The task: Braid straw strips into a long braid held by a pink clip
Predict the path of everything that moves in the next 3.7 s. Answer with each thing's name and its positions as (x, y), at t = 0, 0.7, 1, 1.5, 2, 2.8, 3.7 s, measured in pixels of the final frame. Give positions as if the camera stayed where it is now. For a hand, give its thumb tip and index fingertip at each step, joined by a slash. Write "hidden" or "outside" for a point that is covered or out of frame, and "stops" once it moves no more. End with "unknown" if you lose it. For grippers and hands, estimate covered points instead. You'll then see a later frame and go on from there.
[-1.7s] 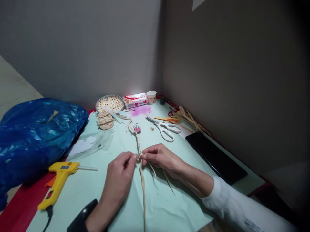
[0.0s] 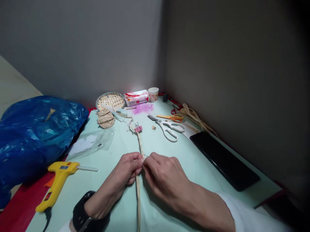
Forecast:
left hand: (145, 162)/(140, 165) (147, 159)/(144, 166) (147, 159)/(144, 166) (149, 161)/(142, 168) (150, 159)/(142, 167) (147, 167)/(144, 181) (151, 157)/(149, 166)
right hand: (149, 169)/(147, 171) (147, 168)/(148, 169) (145, 165)/(152, 175) (150, 165)/(157, 176) (148, 162)/(150, 168) (145, 159)/(146, 164) (149, 157)/(146, 156)

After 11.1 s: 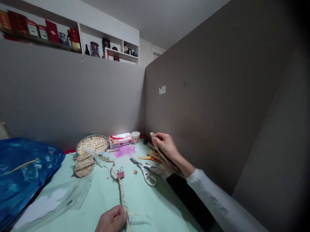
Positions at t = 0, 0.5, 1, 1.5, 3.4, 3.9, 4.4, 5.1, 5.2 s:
thin straw strip: (164, 155) (155, 229) outside outside outside (186, 163) (166, 163) stops
long straw strip: hidden hidden hidden hidden hidden hidden hidden (140, 223) (154, 217)
right hand: (153, 138)/(152, 141) (128, 205)/(134, 210) (132, 213)/(134, 217) (131, 215)/(138, 221) (170, 193)/(167, 202) (182, 143)/(180, 142) (140, 179)/(139, 181) (139, 183)/(143, 184) (141, 180)/(146, 181)

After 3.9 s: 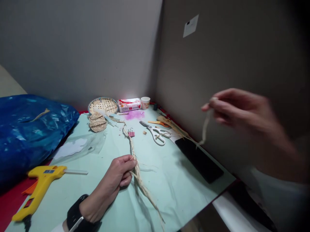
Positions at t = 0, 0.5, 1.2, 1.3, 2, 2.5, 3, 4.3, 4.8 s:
thin straw strip: (205, 128) (177, 128) stops
long straw strip: hidden hidden (150, 170) (163, 168) (168, 176) (154, 181) (152, 186) hidden hidden
left hand: (139, 160)/(132, 166) (140, 160)/(133, 166) (140, 159)/(136, 166) (140, 160)/(136, 167) (140, 159)/(137, 165) (141, 159)/(137, 165) (141, 158)/(134, 167) (140, 156)/(138, 164) (140, 157)/(136, 165)
right hand: (211, 102)/(206, 102) (151, 138)/(149, 140) (149, 141)/(154, 142) (152, 139)/(157, 140) (143, 153)/(141, 157) (138, 156)/(138, 156) (138, 158)/(139, 158) (141, 162)/(141, 157) (144, 164)/(143, 169)

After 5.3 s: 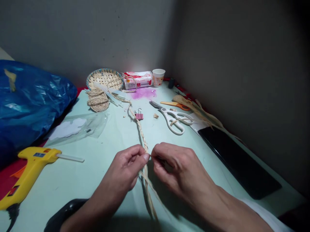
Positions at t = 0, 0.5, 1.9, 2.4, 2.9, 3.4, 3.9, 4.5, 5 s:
left hand: (150, 152)/(145, 166) (153, 156)/(144, 168) (153, 156)/(145, 171) (153, 156)/(150, 166) (150, 157)/(143, 167) (149, 156)/(144, 164) (148, 157)/(142, 167) (150, 160)/(144, 172) (147, 161)/(147, 176)
right hand: (157, 161)/(160, 170) (158, 158)/(159, 167) (156, 169)/(151, 169) (162, 183)/(145, 164) (154, 172)/(149, 170) (150, 167)/(151, 169) (143, 159)/(150, 166) (145, 159)/(147, 165) (150, 158)/(150, 170)

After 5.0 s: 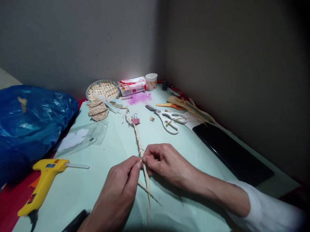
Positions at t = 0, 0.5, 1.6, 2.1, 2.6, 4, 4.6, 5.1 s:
left hand: (144, 162)/(145, 176) (149, 181)/(149, 199) (149, 157)/(146, 163) (148, 156)/(145, 162) (147, 157)/(145, 161) (150, 164)/(145, 170) stops
right hand: (147, 159)/(147, 170) (145, 158)/(144, 168) (147, 155)/(145, 159) (149, 160)/(147, 157) (150, 164)/(153, 175) (159, 191)/(148, 187) (152, 160)/(155, 161) (157, 158)/(153, 157)

